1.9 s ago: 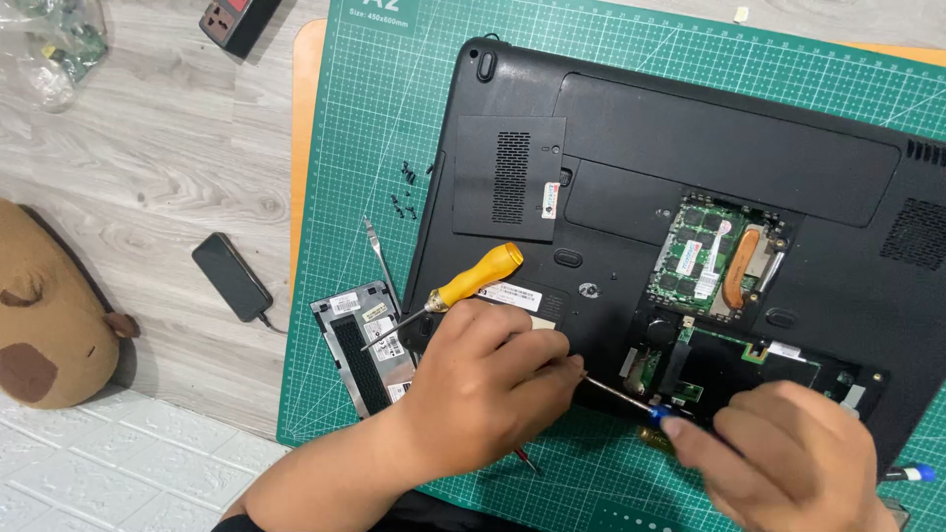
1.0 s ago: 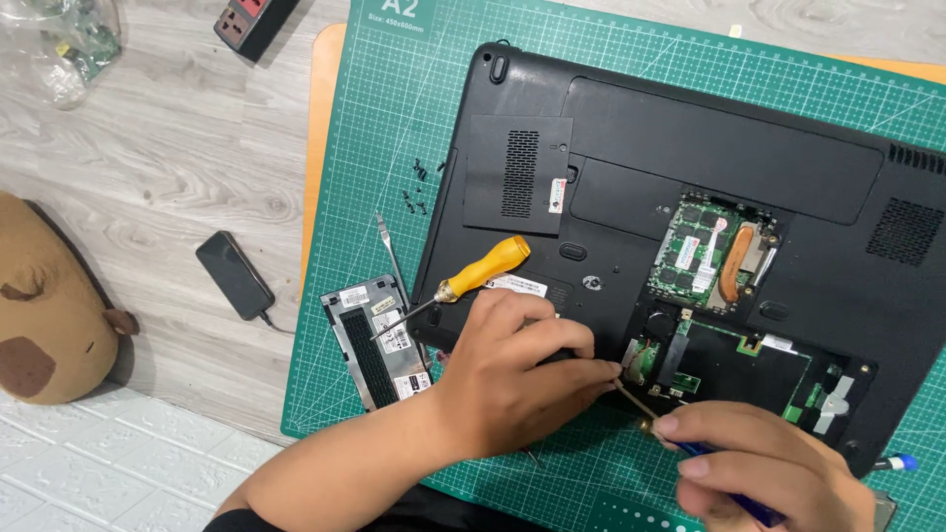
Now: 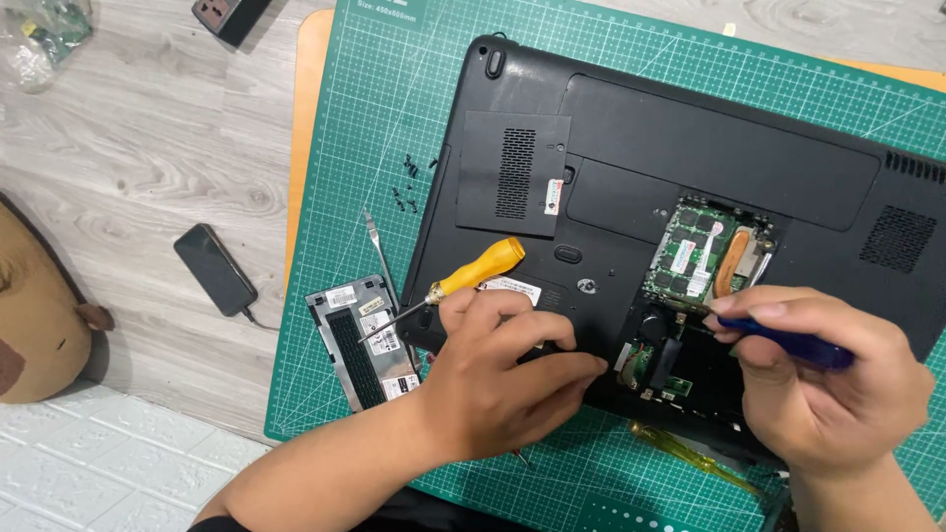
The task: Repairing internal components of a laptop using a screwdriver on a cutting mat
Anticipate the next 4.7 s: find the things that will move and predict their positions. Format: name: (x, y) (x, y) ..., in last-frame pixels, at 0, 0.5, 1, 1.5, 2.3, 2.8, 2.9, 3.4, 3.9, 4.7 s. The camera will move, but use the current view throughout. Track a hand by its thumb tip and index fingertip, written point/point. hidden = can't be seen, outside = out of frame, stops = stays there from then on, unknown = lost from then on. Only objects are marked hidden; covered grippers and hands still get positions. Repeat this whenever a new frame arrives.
blue-handled screwdriver: (780, 340) (766, 335) (762, 335) (763, 335) (707, 324) (684, 308) (697, 308) (706, 313) (807, 332) (889, 370)
left hand: (590, 367)/(596, 368) (591, 365)/(596, 369) (589, 364)/(594, 367) (588, 367)/(593, 366) (577, 375)/(592, 367) (665, 313)/(675, 283) (664, 308)/(668, 293) (671, 305)/(682, 292) (632, 310)/(692, 306) (707, 402)/(725, 403)
right hand: (745, 340)/(771, 312) (734, 336)/(751, 310) (724, 331)/(739, 313) (726, 332)/(744, 312) (715, 335)/(650, 307) (721, 313)/(665, 255) (742, 327)/(684, 258) (713, 328)/(684, 273) (838, 351)/(825, 263) outside

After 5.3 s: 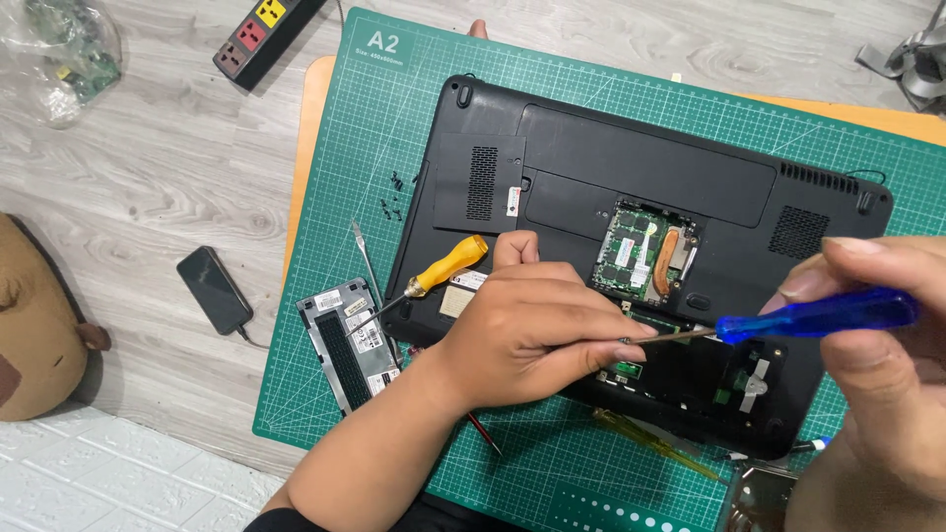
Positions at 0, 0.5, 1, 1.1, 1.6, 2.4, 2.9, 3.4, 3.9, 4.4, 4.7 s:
blue-handled screwdriver: (783, 321) (763, 336) (734, 337) (732, 337) (716, 296) (647, 265) (643, 267) (644, 273) (647, 286) stops
left hand: (635, 352)/(646, 343) (638, 332)/(647, 318) (635, 318)/(641, 312) (637, 317)/(641, 311) (587, 266)/(609, 260) (567, 247)/(586, 246) (567, 248)/(590, 252) (567, 250)/(593, 252) (566, 251)/(592, 253) stops
right hand: (841, 320)/(841, 248) (819, 345)/(821, 319) (750, 348)/(755, 323) (751, 349)/(748, 319) (719, 290)/(736, 263) (642, 259)/(642, 247) (639, 262)/(639, 250) (639, 268)/(640, 256) (638, 287)/(639, 275) (650, 289)/(651, 279) (655, 285)/(658, 277)

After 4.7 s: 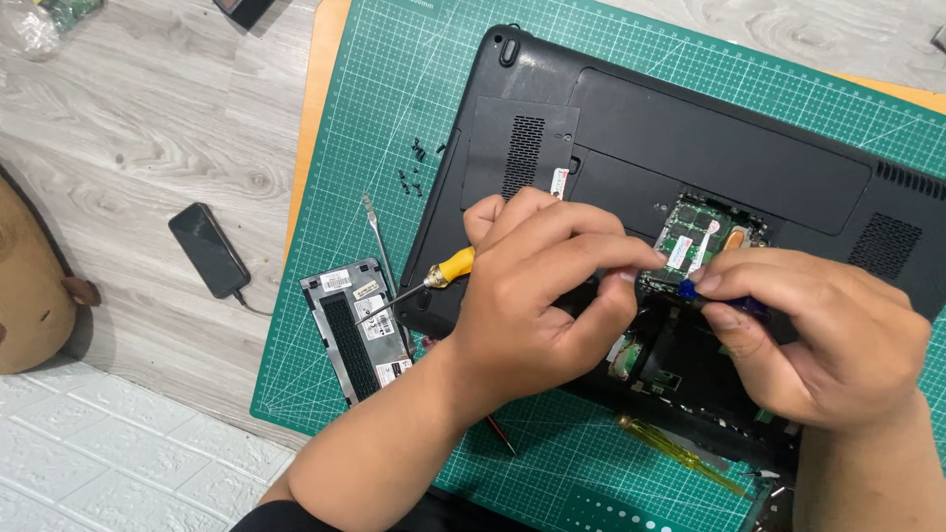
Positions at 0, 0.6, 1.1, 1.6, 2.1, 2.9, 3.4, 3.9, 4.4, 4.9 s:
blue-handled screwdriver: (707, 296) (683, 296) (704, 279) (715, 288) (712, 302) (712, 307) (786, 313) (815, 325) (841, 337) (805, 381)
left hand: (615, 263)/(654, 271) (626, 265)/(668, 268) (651, 285)/(690, 256) (685, 283)/(698, 274) (669, 280)/(671, 299) (641, 276)/(649, 296) (619, 289)/(686, 278) (683, 337)/(690, 314) (681, 332)/(695, 323) (685, 337)/(705, 329)
right hand: (715, 300)/(717, 291) (662, 305)/(683, 277) (684, 275)/(698, 255) (692, 287)/(712, 271) (695, 318)/(684, 267) (673, 315)/(691, 286) (781, 320)/(817, 281) (858, 340)/(885, 297) (908, 352)/(939, 316) (847, 435)/(865, 399)

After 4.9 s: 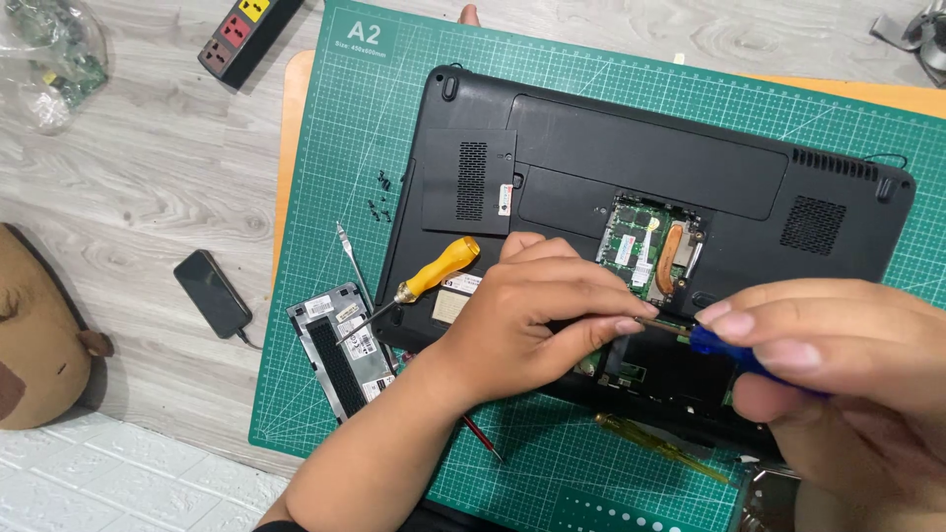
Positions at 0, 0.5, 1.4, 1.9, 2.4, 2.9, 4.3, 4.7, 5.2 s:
blue-handled screwdriver: (724, 347) (728, 346) (725, 349) (723, 351) (700, 342) (706, 341) (641, 273) (641, 273) (653, 252)
left hand: (633, 323)/(648, 313) (635, 322)/(648, 311) (633, 318)/(647, 313) (635, 322)/(653, 316) (634, 315)/(658, 305) (607, 295)/(646, 284) (542, 249)/(570, 250) (542, 251)/(572, 255) (545, 252)/(573, 259)
right hand: (762, 391)/(774, 357) (757, 385)/(778, 357) (747, 381)/(779, 362) (749, 395)/(770, 363) (729, 395)/(746, 359) (724, 378)/(750, 354) (622, 274)/(642, 256) (620, 274)/(640, 257) (640, 245)/(654, 227)

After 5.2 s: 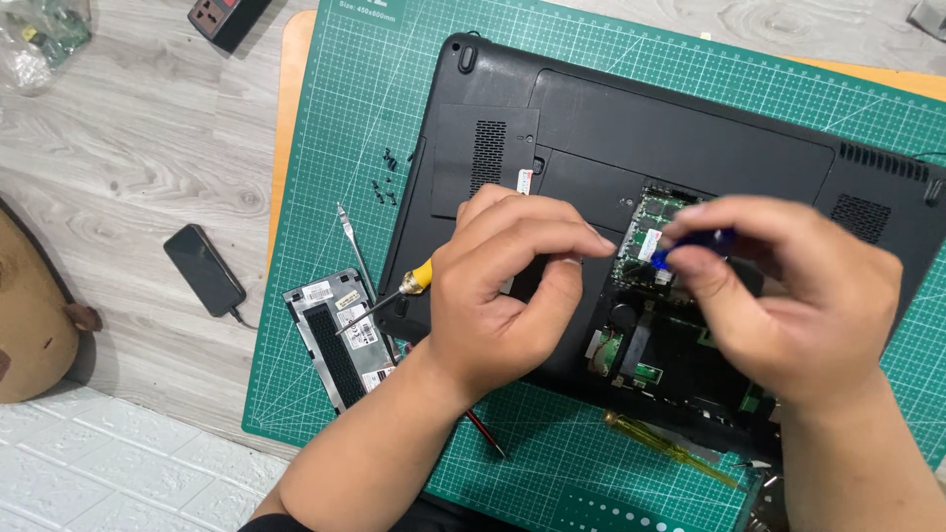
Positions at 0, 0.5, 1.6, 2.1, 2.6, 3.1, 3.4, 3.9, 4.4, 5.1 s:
blue-handled screwdriver: (684, 248) (690, 241) (672, 265) (671, 266) (667, 269) (665, 272) (661, 275) (662, 287) (670, 303) (678, 285)
left hand: (570, 246)/(601, 255) (566, 245)/(603, 255) (568, 246)/(604, 256) (570, 246)/(604, 259) (573, 244)/(607, 257) (570, 249)/(607, 259) (584, 254)/(622, 265) (653, 309)/(647, 267) (632, 295)/(645, 272) (627, 284)/(651, 267)
right hand: (670, 240)/(687, 221) (680, 234)/(702, 213) (652, 262)/(671, 242) (654, 266)/(675, 242) (644, 272)/(669, 250) (639, 278)/(666, 252) (633, 284)/(668, 260) (623, 296)/(675, 266) (664, 306)/(646, 280) (650, 294)/(646, 276)

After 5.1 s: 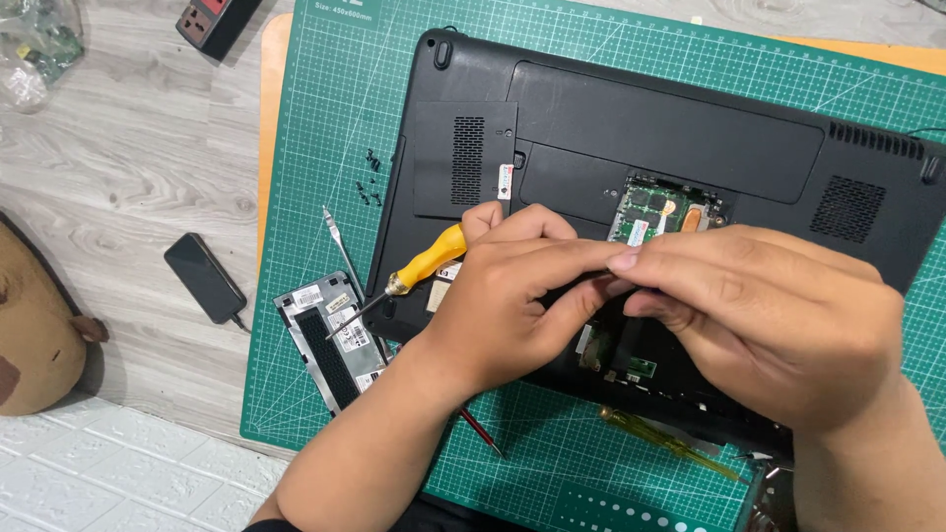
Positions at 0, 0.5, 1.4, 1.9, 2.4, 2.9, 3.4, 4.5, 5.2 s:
blue-handled screwdriver: (658, 277) (664, 266) (771, 303) (771, 296) (746, 300) (697, 302) (702, 306) (655, 258) (650, 264)
left hand: (610, 277)/(633, 260) (487, 218)/(512, 212) (613, 292)/(622, 283) (611, 295)/(620, 288) (606, 287)/(617, 288) (616, 298)/(627, 294) (631, 285)/(636, 279) (508, 242)/(568, 247) (517, 241)/(576, 248)
right hand: (626, 287)/(622, 270) (657, 278)/(658, 246) (882, 319)/(865, 261) (848, 296)/(869, 251) (830, 310)/(816, 284) (797, 312)/(760, 320) (785, 326)/(763, 309) (674, 264)/(669, 242) (668, 267)/(657, 252)

